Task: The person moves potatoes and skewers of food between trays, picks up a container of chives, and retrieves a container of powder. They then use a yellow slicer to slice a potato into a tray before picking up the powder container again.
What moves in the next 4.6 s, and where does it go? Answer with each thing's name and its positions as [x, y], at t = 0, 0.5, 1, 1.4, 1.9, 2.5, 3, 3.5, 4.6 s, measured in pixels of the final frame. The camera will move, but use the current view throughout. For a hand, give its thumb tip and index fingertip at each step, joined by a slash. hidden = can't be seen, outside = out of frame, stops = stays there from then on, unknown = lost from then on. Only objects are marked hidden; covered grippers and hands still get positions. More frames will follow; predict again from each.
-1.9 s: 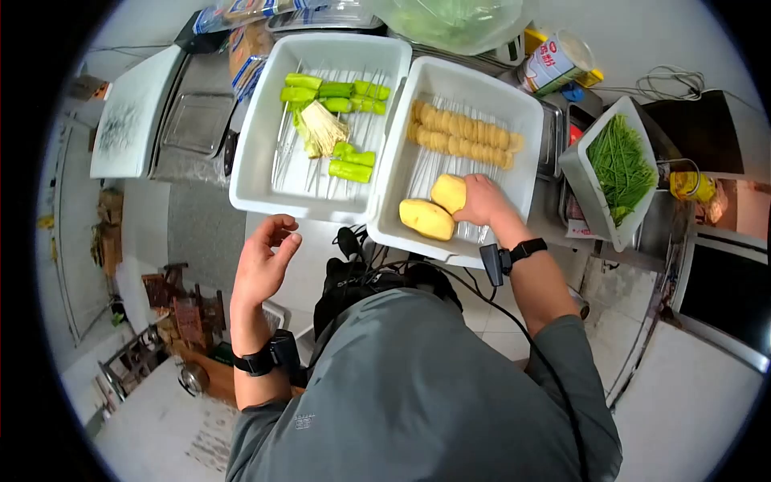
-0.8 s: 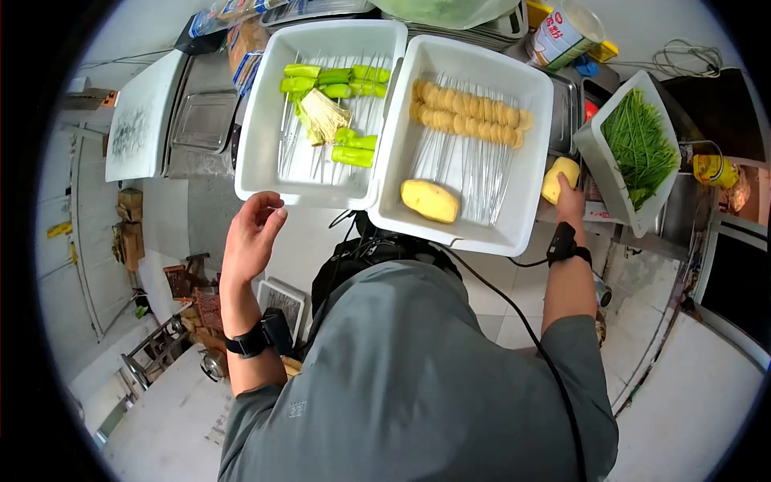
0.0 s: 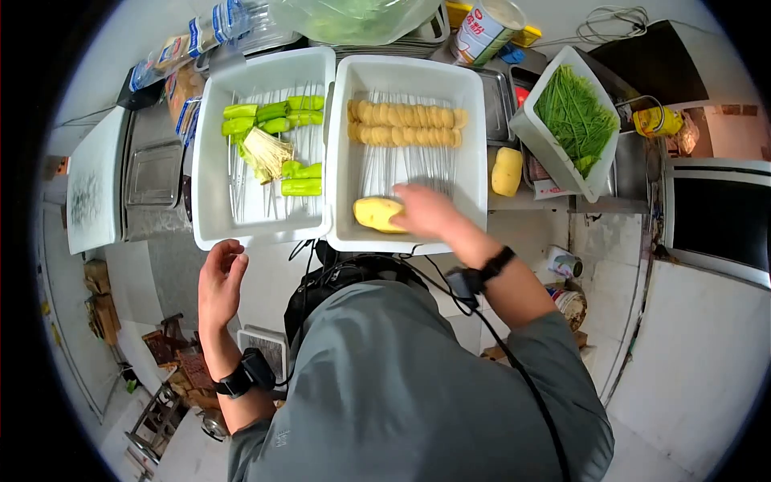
peeled potato: [381, 214] [375, 212] [502, 162] [494, 161] [491, 168] hidden hidden hidden hidden
bunch of potato slice skewers: [405, 137] [405, 137] [405, 137] [405, 137] [405, 137] [405, 137] [396, 133] [402, 133] [422, 126]
left hand: [241, 254]/[237, 243] [244, 265]/[239, 254] [236, 265]/[229, 256] [237, 267]/[230, 259] [239, 265]/[233, 256] [230, 271]/[226, 263] [231, 265]/[228, 257] [227, 269]/[223, 262] [225, 261]/[222, 255]
right hand: [397, 216]/[399, 193] [379, 226]/[381, 198] [494, 154]/[503, 152] [477, 157]/[490, 161] [495, 136]/[506, 140] [400, 169]/[437, 167] [350, 174]/[409, 150] [381, 173]/[411, 162] [412, 176]/[439, 157]

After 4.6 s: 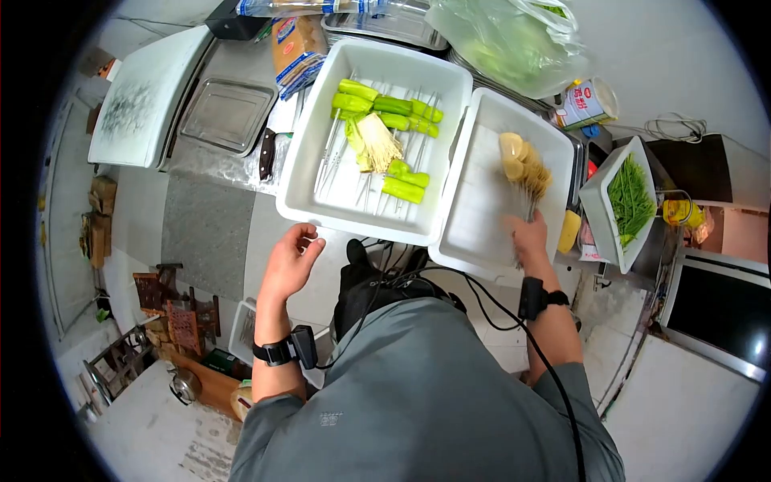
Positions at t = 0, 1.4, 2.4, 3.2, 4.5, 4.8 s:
bunch of potato slice skewers: [525, 175] [388, 104] [368, 148] [383, 148] stops
left hand: [321, 239]/[313, 231] [282, 256]/[276, 252] [313, 267]/[304, 261] [331, 265]/[320, 256] [383, 268]/[369, 255] [377, 268]/[362, 256]
right hand: [510, 215]/[528, 205] [391, 164]/[417, 123] [423, 165]/[403, 123] [532, 176]/[554, 162] [516, 240]/[515, 240] [517, 239]/[515, 241]

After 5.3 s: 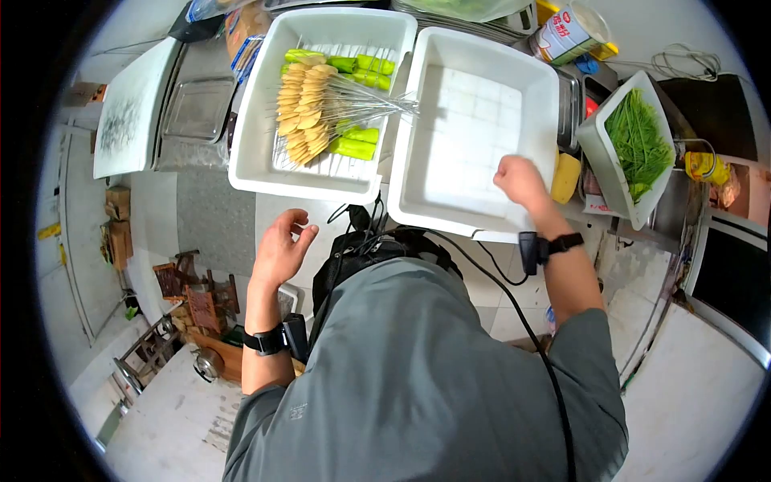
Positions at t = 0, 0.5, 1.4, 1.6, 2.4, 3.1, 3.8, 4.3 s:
left hand: [313, 226]/[304, 214] [333, 212]/[326, 201] [362, 197]/[353, 185] [363, 195]/[354, 182] [395, 178]/[389, 166] [345, 192]/[335, 184] [282, 179]/[295, 188] [304, 174]/[310, 172]
right hand: [503, 173]/[503, 177] [735, 341]/[738, 345] [700, 297]/[706, 290] [701, 293]/[707, 288] [568, 360]/[570, 359] [529, 215]/[531, 214] [533, 202]/[540, 197] [535, 201]/[541, 193]

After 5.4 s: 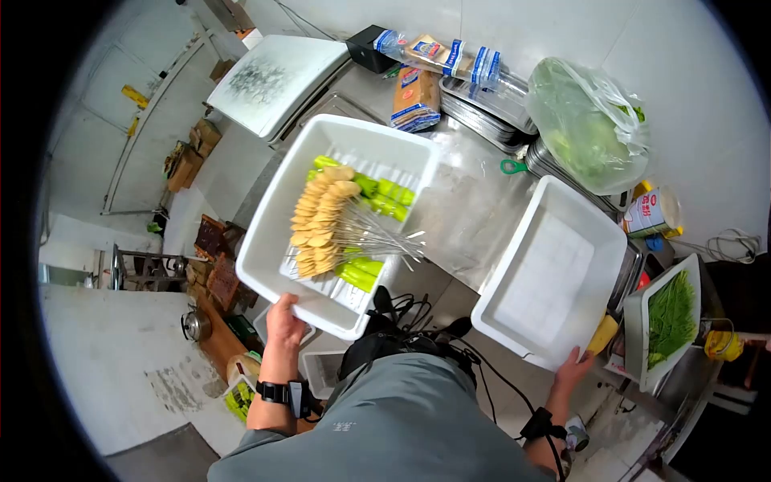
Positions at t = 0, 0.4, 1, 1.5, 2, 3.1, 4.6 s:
bunch of potato slice skewers: [340, 225] [250, 201] [219, 175] [237, 139] [290, 115] [322, 113] [322, 113]
white tub with green pepper skewers: [339, 225] [252, 201] [218, 175] [238, 139] [291, 117] [326, 114] [327, 116]
white plastic tub: [552, 272] [540, 267] [543, 261] [543, 261] [543, 261] [543, 261] [520, 280]
shallow steel tray: [344, 129] [344, 129] [336, 124] [326, 112] [355, 156] [441, 171] [441, 171]
left hand: [296, 293]/[297, 282] [228, 266]/[232, 258] [197, 237]/[201, 231] [205, 188]/[210, 185] [247, 142]/[254, 143] [273, 149]/[280, 161] [333, 252]/[330, 258]
right hand: [579, 345]/[587, 343] [506, 296]/[534, 291] [334, 156]/[352, 154] [323, 141]/[324, 139] [341, 202]/[337, 199] [430, 243]/[445, 248] [491, 354]/[481, 353]

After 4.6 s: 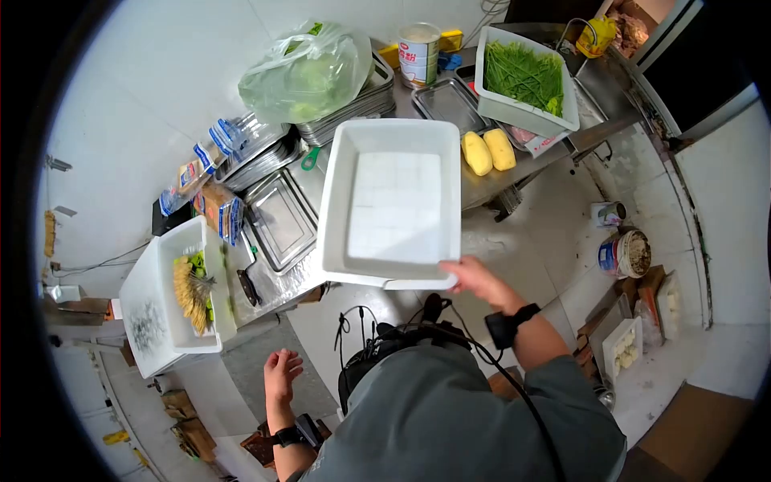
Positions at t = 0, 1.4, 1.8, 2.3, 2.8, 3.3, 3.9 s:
white plastic tub: [392, 202] [367, 201] stops
white tub of chives: [525, 81] [525, 81] [525, 81] [525, 81] [521, 83] [520, 87] [558, 85]
left hand: [283, 346]/[289, 352] [336, 314]/[339, 316] [428, 274]/[423, 277] [482, 199]/[478, 205] [487, 95]/[477, 103] [488, 91]/[474, 92] [562, 113]/[545, 112]
right hand: [442, 261]/[441, 269] [531, 367]/[534, 365] [571, 294]/[569, 299] [590, 159]/[585, 162] [574, 108]/[570, 110] [569, 111]/[566, 103] [607, 108]/[602, 101]

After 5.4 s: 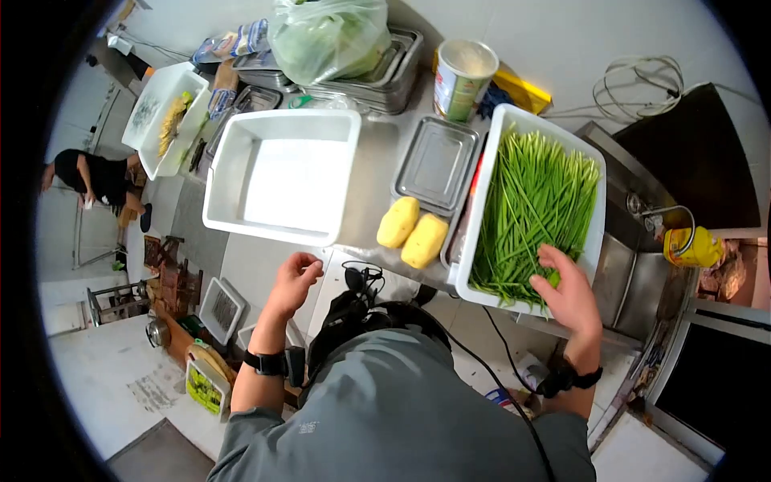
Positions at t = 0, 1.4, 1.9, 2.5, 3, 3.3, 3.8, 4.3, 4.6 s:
powder can: [463, 80] [461, 86] [449, 58] [304, 243] [339, 298] [360, 283] [349, 233] [340, 212] [352, 212]
left hand: [320, 260]/[319, 260] [230, 313]/[233, 316] [238, 342]/[242, 343] [246, 386]/[250, 385] [279, 407]/[282, 409] [289, 396]/[291, 398] [304, 389]/[304, 389] [306, 391]/[306, 392] [308, 398]/[308, 400]
right hand: [537, 275]/[546, 244] [440, 60]/[470, 37] [428, 33]/[463, 6] [261, 247]/[272, 193] [329, 308]/[318, 275] [351, 292]/[339, 263] [338, 241]/[342, 210] [323, 210]/[334, 192] [336, 204]/[346, 201]

